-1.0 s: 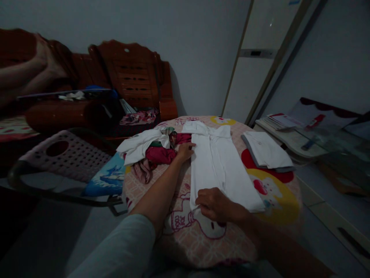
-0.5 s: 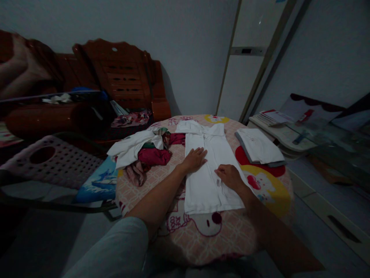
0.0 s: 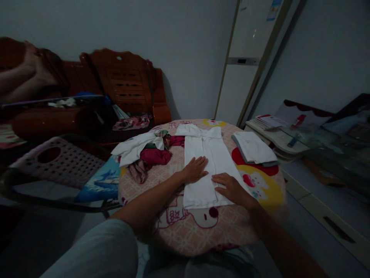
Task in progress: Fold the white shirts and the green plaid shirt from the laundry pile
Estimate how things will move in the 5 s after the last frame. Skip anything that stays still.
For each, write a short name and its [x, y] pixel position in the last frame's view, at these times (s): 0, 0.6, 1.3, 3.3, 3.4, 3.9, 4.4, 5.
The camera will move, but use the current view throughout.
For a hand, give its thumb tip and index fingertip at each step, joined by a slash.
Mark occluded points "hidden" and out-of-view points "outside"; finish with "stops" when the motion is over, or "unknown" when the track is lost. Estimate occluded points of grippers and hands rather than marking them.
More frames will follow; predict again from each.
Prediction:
white T-shirt: [209, 162] [210, 161] [210, 162] [205, 146] [205, 150] [208, 161] [210, 170] [210, 174]
left hand: [208, 173]/[209, 161] [215, 185]/[223, 172] [216, 195]/[223, 191] [192, 166]/[203, 164] [191, 171]/[202, 171] [208, 178]/[208, 181] [205, 168]/[209, 167] [207, 166]/[209, 167]
right hand: [217, 185]/[212, 179] [223, 196]/[217, 197] [227, 203]/[222, 196] [220, 165]/[214, 165] [221, 168]/[216, 170] [217, 176]/[218, 180] [227, 153]/[227, 149] [227, 154]/[228, 151]

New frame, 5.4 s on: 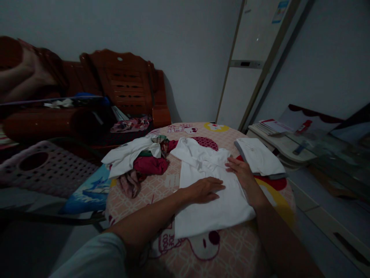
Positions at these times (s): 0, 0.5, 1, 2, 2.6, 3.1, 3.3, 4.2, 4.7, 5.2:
left hand: [220, 198]/[226, 188] [206, 166]/[209, 161] [215, 153]/[216, 154] [185, 146]/[182, 139] [186, 143]/[185, 139] [187, 142]/[187, 140] [187, 136]/[186, 136] [184, 138]/[182, 135] [174, 145]/[175, 143] [174, 143]/[176, 141]
right hand: [228, 164]/[227, 160] [241, 162]/[242, 162] [240, 164]/[240, 163] [232, 153]/[232, 156] [229, 153]/[227, 151] [227, 142]/[227, 142] [228, 139]/[227, 137] [223, 144]/[224, 138] [214, 162]/[212, 160] [215, 162]/[213, 160]

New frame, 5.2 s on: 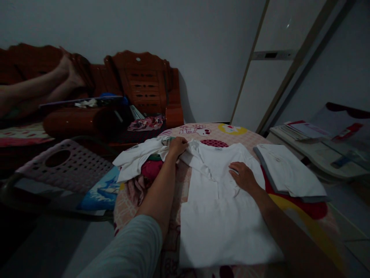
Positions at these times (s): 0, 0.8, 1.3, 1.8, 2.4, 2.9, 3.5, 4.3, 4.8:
left hand: [186, 146]/[187, 144] [182, 156]/[184, 155] [196, 144]/[197, 144] [221, 145]/[217, 146] [221, 154]/[222, 151] [194, 145]/[197, 140] [194, 148]/[199, 142] [207, 153]/[207, 145] [226, 167]/[230, 159]
right hand: [230, 171]/[228, 168] [231, 171]/[228, 168] [230, 169]/[228, 165] [225, 168]/[223, 165] [224, 167]/[222, 168] [220, 172]/[222, 174] [221, 174]/[221, 172] [225, 173]/[222, 172] [235, 165]/[233, 164]

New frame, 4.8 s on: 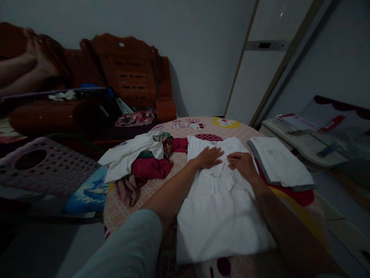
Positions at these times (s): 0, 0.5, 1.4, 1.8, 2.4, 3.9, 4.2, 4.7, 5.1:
left hand: [221, 161]/[224, 153] [224, 165]/[230, 157] [219, 152]/[220, 144] [219, 158]/[216, 144] [216, 166]/[219, 146] [211, 156]/[216, 146] [200, 152]/[204, 150] [198, 150]/[199, 149] [214, 152]/[218, 151]
right hand: [230, 159]/[227, 158] [252, 166]/[254, 164] [238, 157]/[234, 154] [237, 155]/[232, 151] unknown

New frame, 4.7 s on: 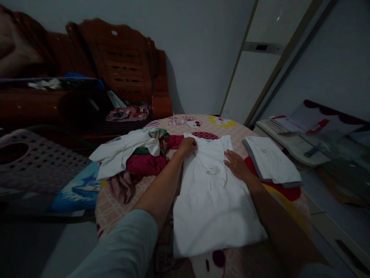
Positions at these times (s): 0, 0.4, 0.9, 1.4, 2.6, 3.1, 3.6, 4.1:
left hand: [195, 148]/[196, 147] [210, 150]/[214, 149] [213, 171]/[220, 171] [205, 169]/[211, 171] [205, 203]/[199, 189] [210, 202]/[209, 193] [211, 203]/[216, 189] [219, 195]/[221, 191]
right hand: [224, 161]/[223, 154] [222, 163]/[222, 153] [222, 162]/[222, 153] [220, 165]/[222, 152] [235, 194]/[232, 185] [244, 196]/[238, 188] [254, 200]/[244, 197] [248, 197]/[243, 187]

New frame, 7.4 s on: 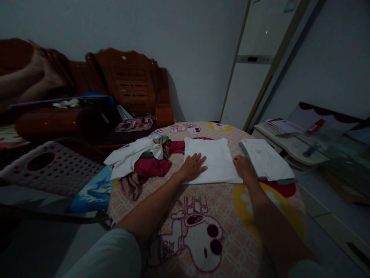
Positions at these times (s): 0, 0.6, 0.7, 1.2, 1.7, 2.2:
left hand: [206, 168]/[205, 158] [212, 174]/[216, 164] [212, 174]/[216, 164] [212, 174]/[216, 164] [212, 175]/[216, 164] [186, 157]/[185, 162]
right hand: [235, 160]/[234, 160] [237, 171]/[235, 165] [240, 174]/[235, 166] [240, 178]/[234, 168] [242, 180]/[238, 172] [215, 175]/[210, 168]

